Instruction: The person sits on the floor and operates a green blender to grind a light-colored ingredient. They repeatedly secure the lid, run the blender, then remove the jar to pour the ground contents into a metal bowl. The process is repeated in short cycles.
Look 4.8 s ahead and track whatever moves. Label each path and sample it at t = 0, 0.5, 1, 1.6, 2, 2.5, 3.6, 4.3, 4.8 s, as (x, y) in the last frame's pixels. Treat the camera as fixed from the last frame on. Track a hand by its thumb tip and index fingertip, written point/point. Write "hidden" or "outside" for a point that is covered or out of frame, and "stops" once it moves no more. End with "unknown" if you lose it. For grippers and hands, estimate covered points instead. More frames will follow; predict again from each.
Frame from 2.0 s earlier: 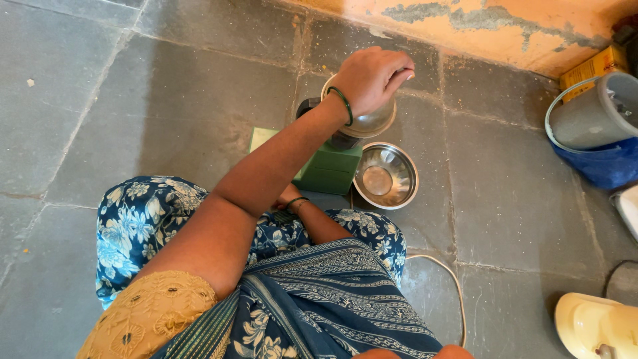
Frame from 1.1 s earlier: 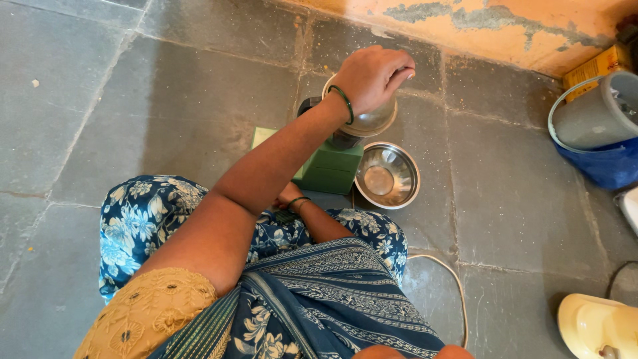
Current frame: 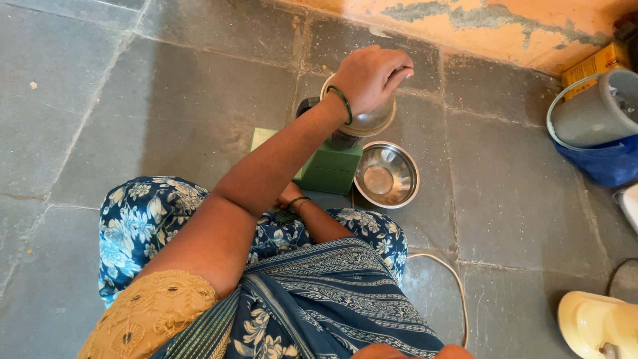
translucent dome lid: (363, 107) (363, 107) (363, 107) (364, 106) (363, 106) (363, 107) (282, 74) (281, 153) (282, 153)
steel blender jar with black handle: (347, 134) (347, 134) (347, 134) (347, 134) (347, 134) (347, 134) (347, 134) (290, 82) (294, 82)
left hand: (410, 73)/(406, 71) (410, 73)/(406, 71) (410, 73)/(406, 71) (409, 73)/(405, 71) (409, 73)/(405, 71) (410, 72)/(406, 71) (284, 50)/(273, 51) (301, 147)/(292, 133) (297, 156)/(275, 117)
right hand: (265, 185)/(264, 190) (265, 185)/(264, 190) (265, 183)/(264, 190) (265, 183)/(266, 189) (265, 184)/(265, 188) (263, 186)/(264, 189) (265, 194)/(283, 197) (310, 111)/(333, 115) (318, 109)/(343, 123)

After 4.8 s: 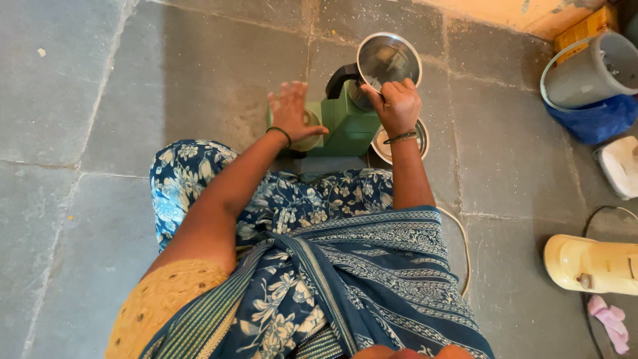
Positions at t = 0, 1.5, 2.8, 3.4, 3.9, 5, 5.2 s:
steel blender jar with black handle: (385, 68) (411, 85) (428, 112) (396, 83) (387, 77) stops
steel bowl: (400, 142) (400, 142) (400, 142) (400, 142) (400, 142) (403, 140) (423, 117)
left hand: (323, 130)/(298, 89) (290, 116)/(269, 126) (291, 123)/(270, 130) (293, 122)/(271, 128) (297, 123)/(270, 128) stops
right hand: (362, 87)/(387, 101) (441, 91)/(428, 103) (458, 132)/(442, 121) (404, 85)/(409, 91) (378, 95)/(396, 102) (418, 150)/(416, 152) (427, 137)/(428, 133)

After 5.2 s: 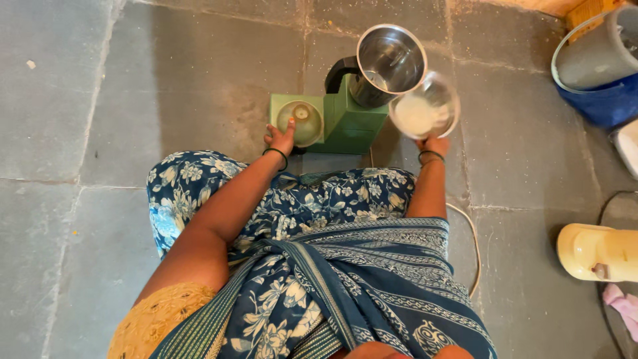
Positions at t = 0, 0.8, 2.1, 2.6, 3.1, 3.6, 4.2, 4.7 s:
steel bowl: (425, 106) (465, 16) (416, 113) (414, 121) (409, 118) (408, 118) (404, 118) (412, 120)
left hand: (293, 120)/(266, 124) (294, 116)/(270, 123) (298, 125)/(269, 125) (400, 200)/(384, 203) (438, 265)/(443, 271) (390, 309)/(401, 309) (176, 202)/(206, 211) (284, 99)/(279, 104)
right hand: (429, 126)/(430, 121) (486, 52)/(526, 24) (421, 131)/(425, 127) (419, 134)/(421, 132) (417, 132)/(419, 132) (410, 125)/(411, 126) (413, 122)/(426, 117) (314, 108)/(310, 91)

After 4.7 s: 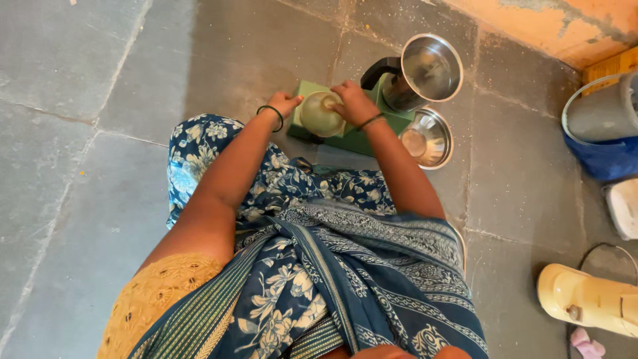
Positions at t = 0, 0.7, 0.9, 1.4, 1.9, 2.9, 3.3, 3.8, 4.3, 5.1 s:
translucent dome lid: (322, 114) (388, 29) (446, 52) (437, 67) (435, 73) (440, 72) (448, 75) (455, 67) (454, 66) (450, 61)
left hand: (303, 94)/(296, 98) (282, 73)/(276, 77) (312, 97)/(308, 102) (363, 166)/(362, 164) outside (223, 76)/(235, 55) (372, 204)/(374, 198) (361, 241)/(364, 237) (333, 150)/(317, 149) (329, 132)/(320, 153)
right hand: (332, 110)/(332, 92) (412, 55)/(423, 34) (461, 48)/(475, 26) (455, 50)/(466, 24) (455, 51)/(463, 28) (455, 47)/(467, 32) (461, 39)/(469, 37) (464, 38)/(473, 34) stops

